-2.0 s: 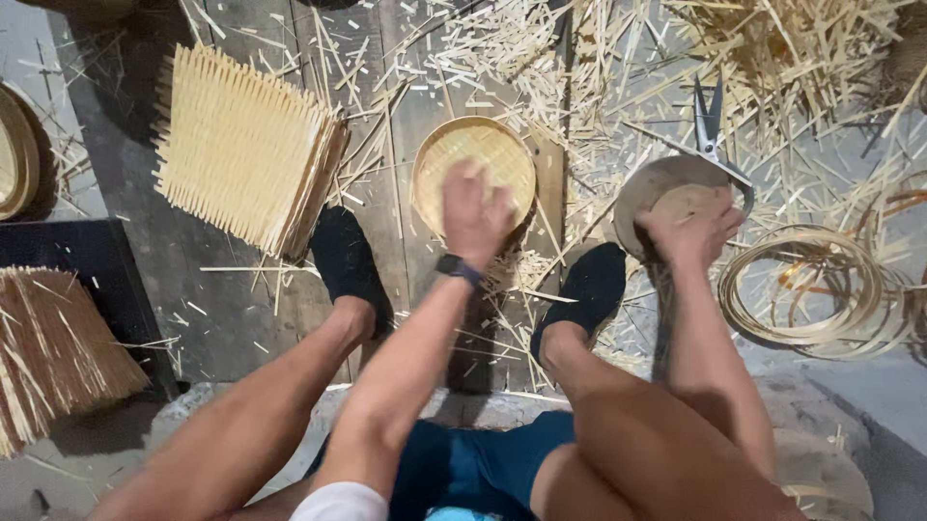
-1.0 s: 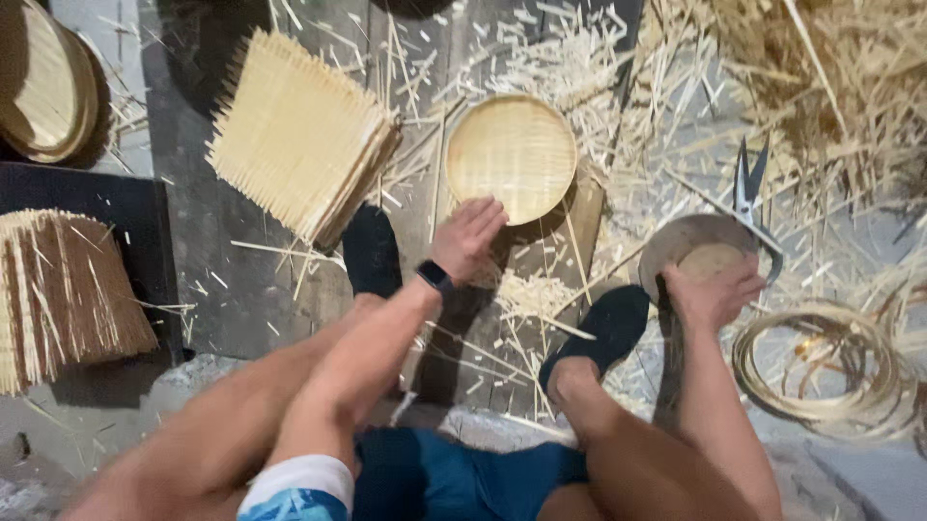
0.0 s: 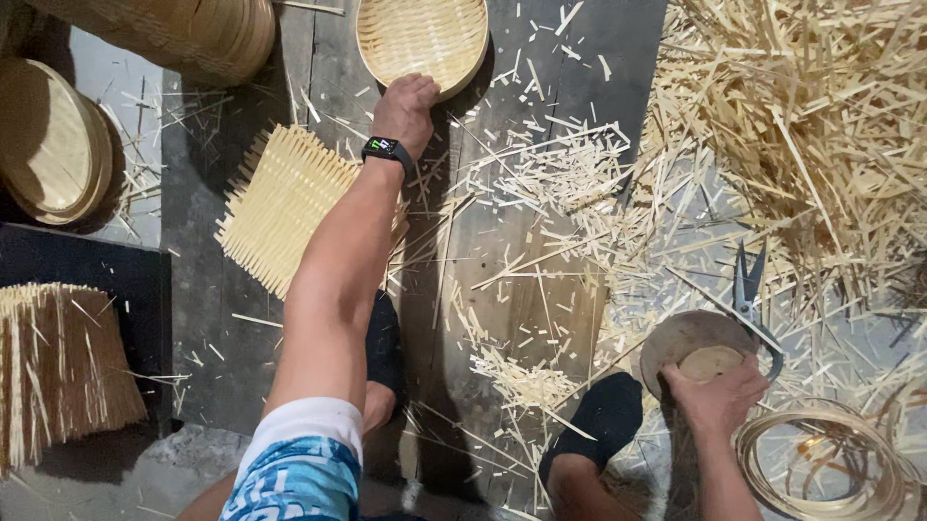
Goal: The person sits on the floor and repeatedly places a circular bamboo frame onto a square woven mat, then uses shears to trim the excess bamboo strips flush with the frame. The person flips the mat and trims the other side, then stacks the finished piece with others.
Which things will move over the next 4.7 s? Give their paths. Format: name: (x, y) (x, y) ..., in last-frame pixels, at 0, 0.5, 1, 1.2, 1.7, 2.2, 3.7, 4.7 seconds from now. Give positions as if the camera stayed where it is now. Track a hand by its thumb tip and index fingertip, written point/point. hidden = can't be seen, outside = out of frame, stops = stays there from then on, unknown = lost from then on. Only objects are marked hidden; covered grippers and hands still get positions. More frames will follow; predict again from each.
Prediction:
round woven bamboo tray: (422, 35) (419, 63) stops
round wooden mold: (700, 362) (687, 388) (490, 364) (501, 387) (501, 387) hidden hidden hidden
woven bamboo mat: (290, 205) (290, 205) (290, 205) (300, 213) (463, 243) (535, 299) (538, 287) (538, 287)
thin bamboo hoop: hidden hidden hidden hidden hidden hidden outside (579, 343)
left hand: (423, 99)/(436, 88) (558, 264)/(553, 241) (403, 250)/(396, 229) (345, 261)/(315, 240) (459, 330)/(470, 308) (477, 294)/(474, 283) (508, 283)/(500, 259) (473, 275)/(479, 305)
right hand: (666, 368)/(754, 355) (711, 365)/(707, 327) (591, 334)/(588, 322) (607, 347)/(600, 338) (629, 332)/(600, 326) (587, 321)/(598, 312) outside (688, 379)/(677, 400)

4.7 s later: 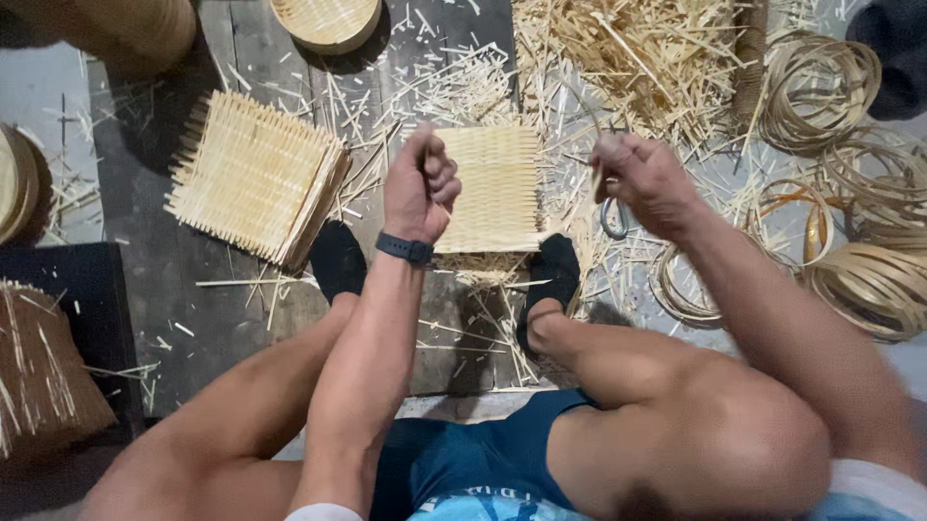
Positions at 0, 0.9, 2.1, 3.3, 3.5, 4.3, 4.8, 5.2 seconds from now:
woven bamboo mat: (482, 188) (482, 188) (482, 188) (480, 197) (473, 194) (506, 211) (515, 213) (526, 232)
thin bamboo hoop: (519, 152) (481, 194) (474, 203) (480, 200) (473, 196) hidden hidden hidden
large metal shears: (613, 211) (613, 211) (613, 211) (613, 211) (613, 211) (629, 209) (589, 250) (548, 208)
left hand: (423, 125)/(434, 151) (428, 190)/(425, 185) (418, 198)/(412, 194) (474, 149)/(465, 154) (483, 176)/(471, 153) (491, 247)/(444, 196) (490, 263)/(506, 200) (499, 242)/(464, 186)
right hand: (600, 144)/(599, 174) (530, 186)/(534, 180) (524, 193)/(528, 183) (497, 149)/(491, 154) (568, 121)/(567, 119) (620, 243)/(633, 234) (589, 270)/(609, 258) (567, 223)/(581, 208)

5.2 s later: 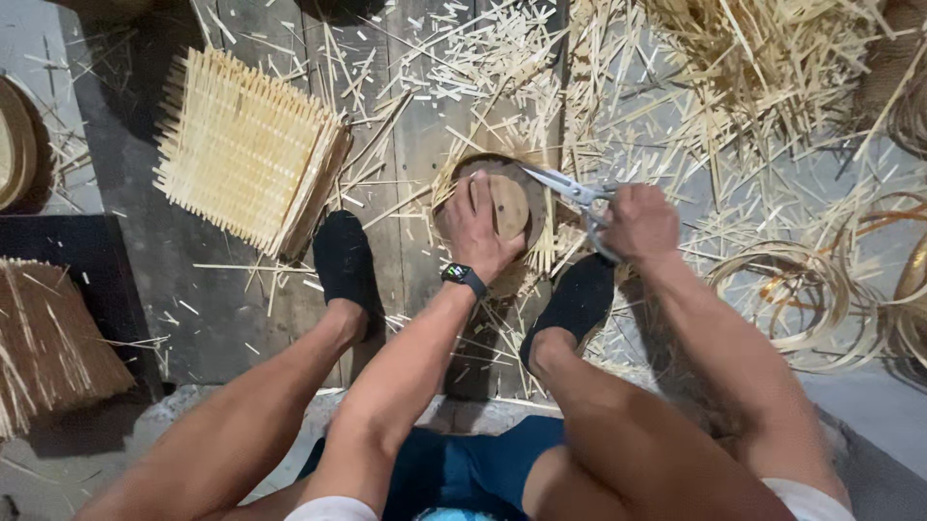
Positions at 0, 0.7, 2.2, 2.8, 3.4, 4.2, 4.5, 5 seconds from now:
woven bamboo mat: (547, 232) (538, 250) (489, 161) (488, 152) hidden hidden hidden hidden
large metal shears: (582, 195) (574, 184) (568, 179) (572, 176) (569, 180) (578, 186) (580, 186) (624, 178)
left hand: (517, 235)/(480, 172) (514, 250)/(508, 173) (503, 262)/(521, 185) (501, 260)/(513, 183) (515, 253)/(504, 174) (516, 259)/(529, 187) (523, 248)/(497, 172) (506, 267)/(524, 191)
right hand: (602, 216)/(622, 199) (592, 210)/(614, 182) (593, 197)/(609, 187) (585, 203)/(619, 181) (577, 204)/(613, 180) (588, 210)/(620, 179) (597, 209)/(621, 184) (627, 202)/(649, 196)

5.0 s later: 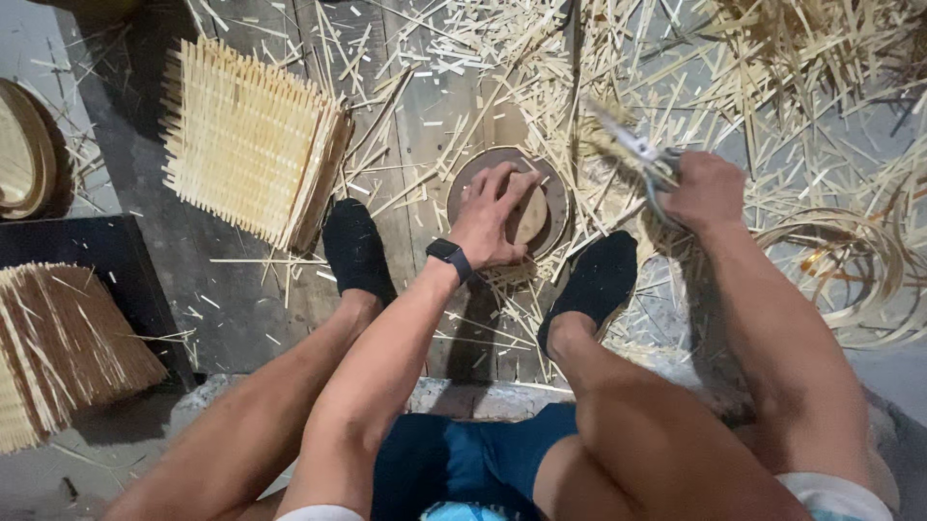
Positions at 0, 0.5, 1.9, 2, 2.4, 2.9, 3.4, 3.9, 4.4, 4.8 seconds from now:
round wooden mold: (507, 204) (514, 213) (523, 216) (523, 217) (530, 194) (518, 193) (538, 217) (708, 195) (701, 200) (698, 209)
woven bamboo mat: hidden hidden hidden hidden hidden hidden (522, 177) (480, 178) (438, 10) outside
thin bamboo hoop: (507, 204) (515, 213) (524, 216) (524, 217) (530, 196) (518, 193) (527, 211) (480, 178) (438, 10) outside
large metal shears: (643, 155) (602, 177) (699, 138) stops
left hand: (521, 253)/(537, 173) (494, 277)/(558, 223) (471, 202)/(468, 197) (473, 202)/(469, 199) (478, 220)/(487, 219) (476, 220)/(476, 214) (497, 184)/(502, 184) (465, 175)/(452, 162) (440, 127)/(447, 92) outside
right hand: (650, 180)/(674, 172) (621, 203)/(647, 187) (594, 210)/(593, 209) (580, 215)/(581, 216) (570, 227)/(572, 234) (582, 210)/(591, 203) (535, 244)/(573, 186) (679, 207)/(745, 161) (677, 209)/(740, 163) (676, 222)/(737, 177)

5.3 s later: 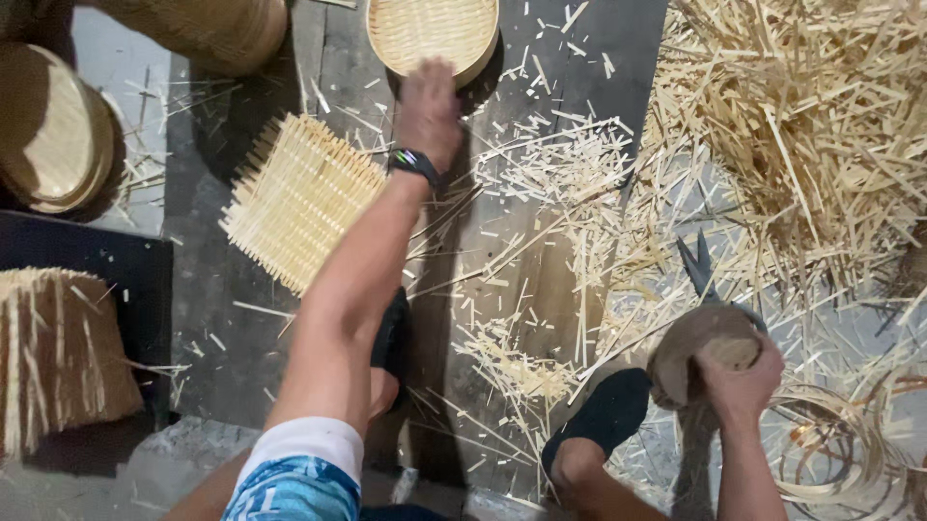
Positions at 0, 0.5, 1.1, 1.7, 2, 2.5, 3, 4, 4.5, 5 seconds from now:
round wooden mold: (704, 355) (545, 290) (538, 288) (538, 288) (538, 288) hidden hidden hidden hidden hidden
woven bamboo mat: (304, 200) (304, 200) (321, 193) (323, 204) (287, 180) (530, 303) (542, 285) (537, 290) stops
left hand: (435, 101)/(449, 62) (499, 251)/(497, 244) (355, 244)/(328, 216) (349, 234)/(345, 223) (273, 196)/(269, 186) (520, 379)/(536, 368) (482, 290)/(473, 281) (481, 296)/(471, 282) (478, 296)/(469, 282) (437, 272)/(430, 260)
right hand: (696, 350)/(749, 326) (590, 306)/(586, 293) (599, 338)/(596, 330) (597, 339)/(594, 328) (602, 337)/(595, 328) (604, 318)/(605, 310) (599, 322)/(612, 316) (594, 321)/(604, 317) (594, 322)/(604, 317) (710, 363)/(725, 352)

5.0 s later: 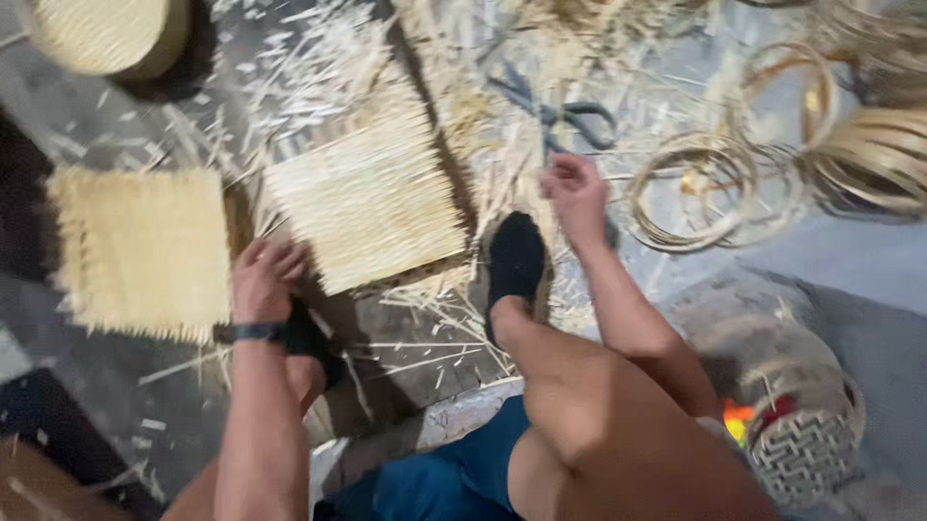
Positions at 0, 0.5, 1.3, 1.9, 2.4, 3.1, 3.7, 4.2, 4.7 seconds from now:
woven bamboo mat: (368, 198) (368, 198) (368, 198) (368, 198) (368, 198) (368, 198) (368, 198) (368, 198) (389, 186)
thin bamboo hoop: hidden (759, 209) (421, 206) (347, 196) (387, 199) (388, 205) (388, 209) (393, 219) (380, 206)
left hand: (279, 241)/(272, 235) (260, 235)/(235, 226) (316, 195)/(347, 217) (254, 208)/(270, 218) (333, 219)/(327, 211) (339, 225)/(331, 221) (338, 228)/(327, 225) (338, 233)/(329, 229) (347, 162)/(345, 154)
right hand: (544, 174)/(553, 158) (767, 209)/(767, 208) (486, 113)/(495, 159) (414, 159)/(411, 144) (435, 177)/(438, 163) (436, 179)/(440, 167) (440, 189)/(445, 178) (441, 192)/(444, 183) (379, 284)/(352, 232)

